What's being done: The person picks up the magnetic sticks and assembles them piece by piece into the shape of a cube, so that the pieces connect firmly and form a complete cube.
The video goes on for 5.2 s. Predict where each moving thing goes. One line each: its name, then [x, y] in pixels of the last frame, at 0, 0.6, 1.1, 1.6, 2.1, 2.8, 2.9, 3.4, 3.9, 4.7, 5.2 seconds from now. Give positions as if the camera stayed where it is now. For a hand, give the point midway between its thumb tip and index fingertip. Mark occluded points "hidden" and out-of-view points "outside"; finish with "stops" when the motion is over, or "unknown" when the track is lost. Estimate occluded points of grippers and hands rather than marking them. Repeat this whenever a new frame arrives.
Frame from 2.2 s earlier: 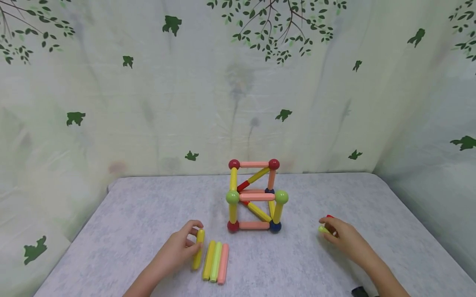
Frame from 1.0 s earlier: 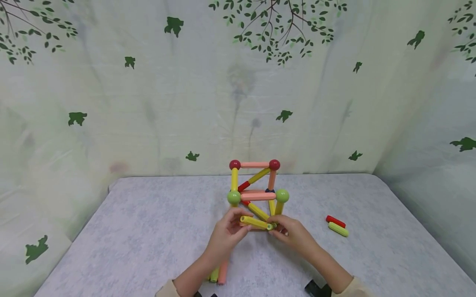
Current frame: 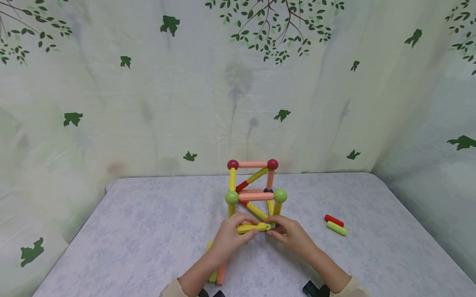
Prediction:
long yellow magnetic stick: [251, 228] [259, 228] [252, 215] [250, 211] [250, 209] [251, 209] [251, 209] [245, 204] [240, 201] hidden hidden
short lime-green magnetic stick: [270, 226] [271, 225] [267, 220] [265, 218] [265, 217] [265, 217] [267, 218] [261, 220] [252, 221] hidden hidden
left hand: [251, 228] [253, 226] [237, 205] [234, 203] [234, 202] [231, 197] [231, 198] [225, 189] [224, 179] [252, 204] [229, 196]
right hand: [259, 228] [255, 228] [250, 220] [248, 217] [249, 215] [262, 206] [268, 199] [263, 203] [257, 205] [280, 185] [271, 196]

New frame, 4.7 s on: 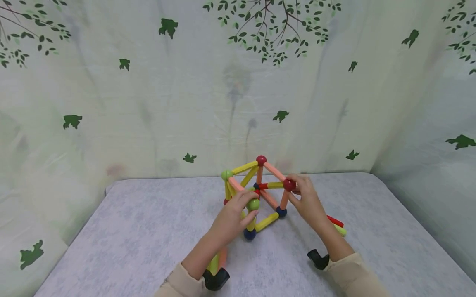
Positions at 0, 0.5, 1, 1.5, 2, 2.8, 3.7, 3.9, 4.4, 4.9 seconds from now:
long pink magnetic stick: [223, 260] [223, 260] [223, 260] [223, 260] [228, 271] [256, 199] stops
long yellow magnetic stick: [207, 261] [207, 261] [207, 261] [207, 261] [207, 261] [207, 261] [207, 261] [207, 261] [208, 262] [228, 264]
left hand: [251, 205] [228, 197] [223, 197] [222, 197] [223, 197] [222, 197] [222, 196] [212, 208] [209, 253] [230, 253]
right hand: [279, 186] [270, 196] [267, 202] [227, 252] [224, 266] [252, 202] [253, 198] [278, 198] [319, 225] [320, 228]

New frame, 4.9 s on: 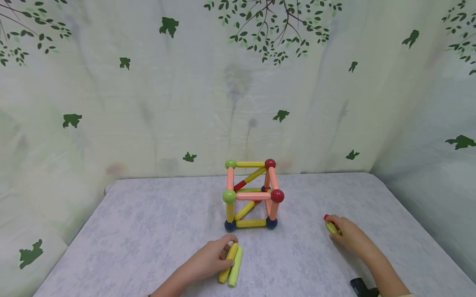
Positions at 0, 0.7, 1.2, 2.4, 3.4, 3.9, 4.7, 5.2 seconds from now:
long yellow magnetic stick: [228, 263] [242, 218] [249, 218] [247, 227] [247, 215] [247, 209] stops
short lime-green magnetic stick: [332, 229] [278, 220] [266, 221] [265, 222] [264, 218] stops
left hand: [231, 253] [235, 213] [238, 215] [245, 226] [233, 213] [230, 200] [228, 199] [237, 233]
right hand: [320, 228] [267, 222] [254, 224] [251, 224] [245, 218] [244, 213] [247, 212] [298, 208]

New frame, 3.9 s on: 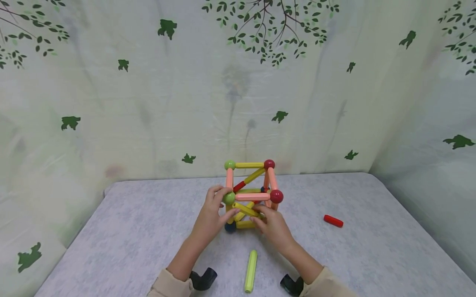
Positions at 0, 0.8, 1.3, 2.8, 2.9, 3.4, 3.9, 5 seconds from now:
long lime-green magnetic stick: [251, 271] [251, 271] [251, 271] [237, 186] [238, 180] [252, 168] [243, 172] [248, 163]
short red magnetic stick: [333, 221] [333, 221] [333, 221] [276, 176] [272, 177] [268, 184] [267, 183] [264, 178]
left hand: [229, 201] [228, 200] [237, 234] [229, 178] [230, 172] [241, 159] [239, 167] [232, 159]
right hand: [243, 214] [247, 213] [297, 208] [267, 177] [264, 178] [256, 184] [256, 184] [244, 169]

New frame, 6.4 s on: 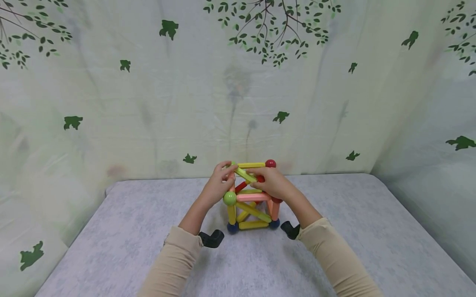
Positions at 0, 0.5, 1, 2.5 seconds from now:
left hand: [230, 171] [227, 170] [231, 172] [240, 177]
right hand: [241, 179] [245, 173] [244, 179] [251, 185]

